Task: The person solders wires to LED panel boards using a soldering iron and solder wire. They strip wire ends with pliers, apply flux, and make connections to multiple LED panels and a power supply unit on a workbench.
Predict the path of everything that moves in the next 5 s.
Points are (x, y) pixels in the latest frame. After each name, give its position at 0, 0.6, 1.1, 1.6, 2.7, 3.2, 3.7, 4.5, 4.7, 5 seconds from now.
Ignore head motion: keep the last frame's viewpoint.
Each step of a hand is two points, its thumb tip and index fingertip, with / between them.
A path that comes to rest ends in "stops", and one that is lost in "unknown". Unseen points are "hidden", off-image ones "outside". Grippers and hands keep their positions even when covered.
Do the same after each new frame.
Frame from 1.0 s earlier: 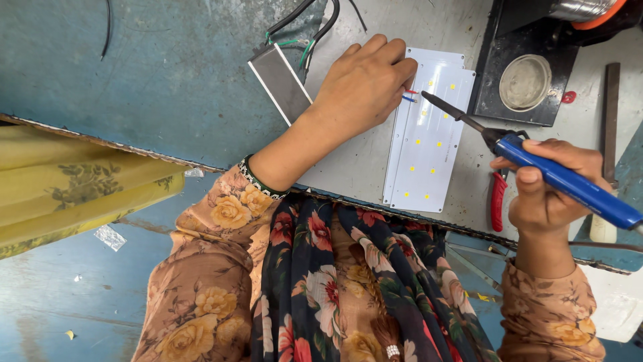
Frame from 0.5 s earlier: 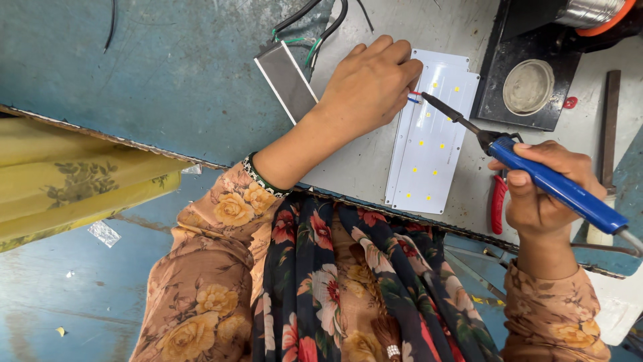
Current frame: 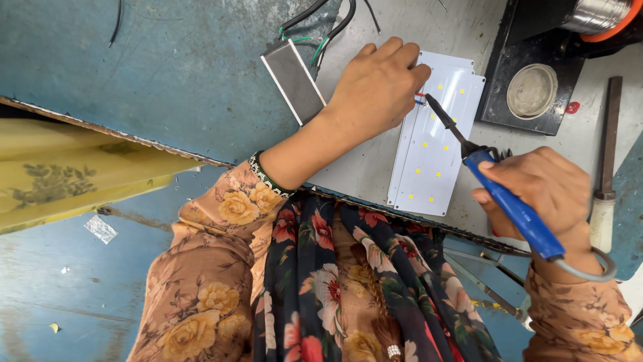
blue soldering iron: (494, 179) (512, 182) (493, 183) (516, 186) outside outside outside outside outside outside
white LED panel board: (439, 143) (439, 143) (439, 143) (439, 143) (362, 92) (155, 88) (162, 115) (168, 141) (132, 149) (122, 162)
metal power supply unit with wires: (294, 82) (294, 82) (294, 82) (294, 82) (232, 23) outside outside outside stops
left hand: (406, 90)/(413, 81) (408, 91)/(415, 80) (408, 85)/(414, 79) (410, 87)/(413, 80) (243, 38)/(241, 32) outside outside (207, 163)/(171, 143) (153, 158)/(142, 155) (106, 178)/(100, 182)
right hand: (467, 186)/(493, 170) (497, 176)/(521, 159) (486, 166)/(506, 151) (512, 176)/(529, 156) (642, 236)/outside outside/(631, 185) outside (633, 40)/(634, 23) outside outside

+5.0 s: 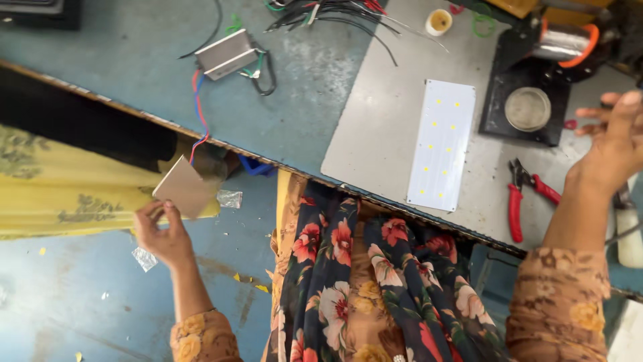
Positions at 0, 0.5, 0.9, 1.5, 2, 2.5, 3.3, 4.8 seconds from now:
blue soldering iron: (628, 103) outside stops
white LED panel board: (184, 188) (273, 137) (276, 124) stops
metal power supply unit with wires: (252, 4) (252, 4) (252, 4) (328, 21) (361, 150) (359, 155) (350, 123) (350, 123)
left hand: (168, 201)/(163, 204) (303, 114)/(301, 111) (294, 29)/(285, 18) (313, 56)/(320, 15) (350, 138)/(366, 114) (384, 135)/(372, 127) (393, 141)/(401, 129) (405, 156)/(412, 147)
right hand: (631, 98)/(616, 97) (556, 166)/(558, 157) (492, 177)/(495, 165) (474, 182)/(474, 169) (492, 196)/(503, 190) (426, 194)/(430, 181) (378, 158)/(393, 133) (440, 163)/(437, 149)

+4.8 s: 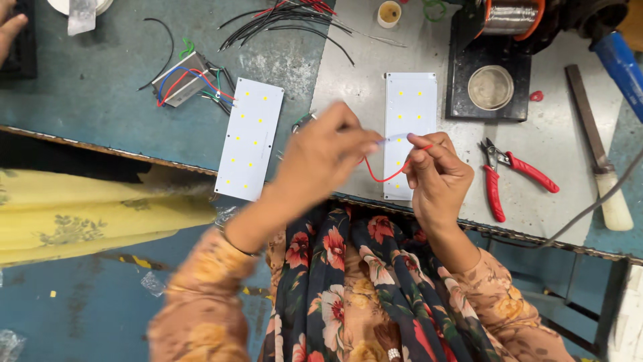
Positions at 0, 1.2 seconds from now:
left hand: (373, 152)/(377, 141) (404, 161)/(402, 155)

